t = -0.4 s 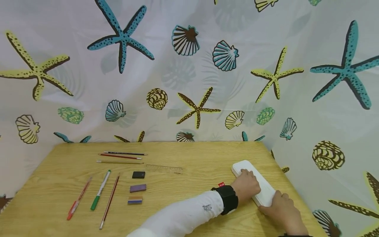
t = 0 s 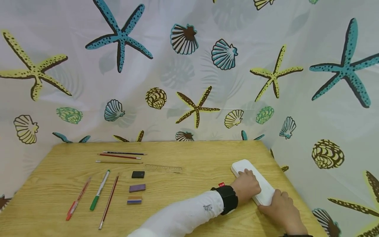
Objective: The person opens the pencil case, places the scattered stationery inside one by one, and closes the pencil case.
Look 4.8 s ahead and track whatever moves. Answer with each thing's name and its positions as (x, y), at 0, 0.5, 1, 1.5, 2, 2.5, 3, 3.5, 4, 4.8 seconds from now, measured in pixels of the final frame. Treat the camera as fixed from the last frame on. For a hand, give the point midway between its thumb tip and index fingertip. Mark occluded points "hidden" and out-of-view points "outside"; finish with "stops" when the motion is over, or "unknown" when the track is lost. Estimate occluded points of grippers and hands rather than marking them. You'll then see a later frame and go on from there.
white pencil case: (255, 184) (256, 184) (257, 184) (259, 186) (260, 186) (264, 183) (266, 179) (265, 180) (266, 179) (262, 179)
left hand: (251, 181) (251, 182) (253, 182) (254, 183) (256, 178) (263, 166) (260, 171) (258, 174) (237, 163) (234, 162)
right hand: (264, 199) (264, 198) (269, 193) (271, 199) (274, 200) (274, 200) (274, 201) (273, 200) (276, 196) (279, 195)

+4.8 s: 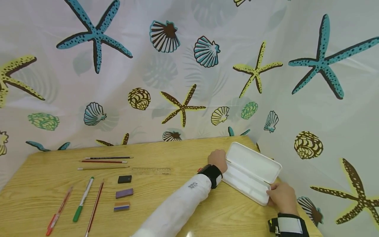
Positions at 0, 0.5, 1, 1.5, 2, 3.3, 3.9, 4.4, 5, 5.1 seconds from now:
white pencil case: (250, 173) (232, 167) (209, 163) (199, 163) stops
clear plastic ruler: (151, 171) (151, 171) (151, 171) (151, 171) (151, 171) (154, 171) (154, 171) (155, 170) (168, 152) (175, 152)
left hand: (222, 159) (207, 161) (186, 164) (176, 167) (172, 165) (152, 167) (153, 167) (153, 166) (164, 151) (172, 149)
right hand: (266, 188) (252, 178) (230, 168) (221, 165) stops

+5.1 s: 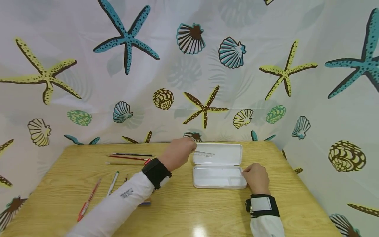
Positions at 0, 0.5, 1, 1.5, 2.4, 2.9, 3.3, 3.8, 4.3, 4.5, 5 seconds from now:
clear plastic ruler: (195, 153) (221, 165) (222, 169) (222, 171) stops
black eraser: (146, 176) (146, 176) (146, 176) (146, 176) (146, 176) (146, 176) (146, 176) (148, 175) (149, 175) (150, 174) (176, 163)
left hand: (193, 150) (220, 162) (222, 168) (221, 169) (214, 167) (177, 156) (158, 162) (149, 174) (152, 176) (153, 174) (178, 165)

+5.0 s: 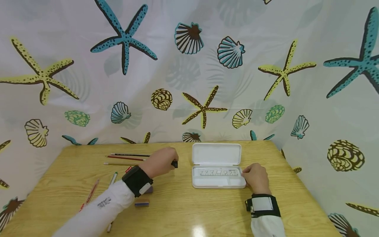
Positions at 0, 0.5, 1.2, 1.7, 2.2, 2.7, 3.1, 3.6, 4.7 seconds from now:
black eraser: (174, 164) (201, 168) (204, 177) (204, 180) (205, 181) (204, 182) stops
left hand: (177, 165) (202, 168) (205, 176) (206, 177) (206, 179) (204, 179) (201, 172) (172, 168) (152, 189)

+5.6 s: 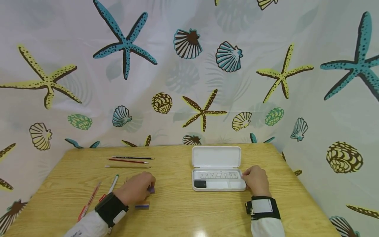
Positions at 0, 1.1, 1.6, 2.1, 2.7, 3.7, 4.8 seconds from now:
purple eraser: (150, 190) (199, 164) (216, 169) (220, 174) (218, 182) (218, 185) (218, 185)
left hand: (155, 188) (200, 164) (216, 168) (220, 173) (218, 180) stops

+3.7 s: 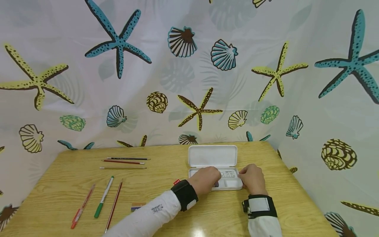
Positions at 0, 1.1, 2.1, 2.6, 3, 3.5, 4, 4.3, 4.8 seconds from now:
left hand: (216, 181) (215, 182) (211, 177) (198, 165) (175, 163) (152, 175) (147, 194) (148, 201) (146, 204)

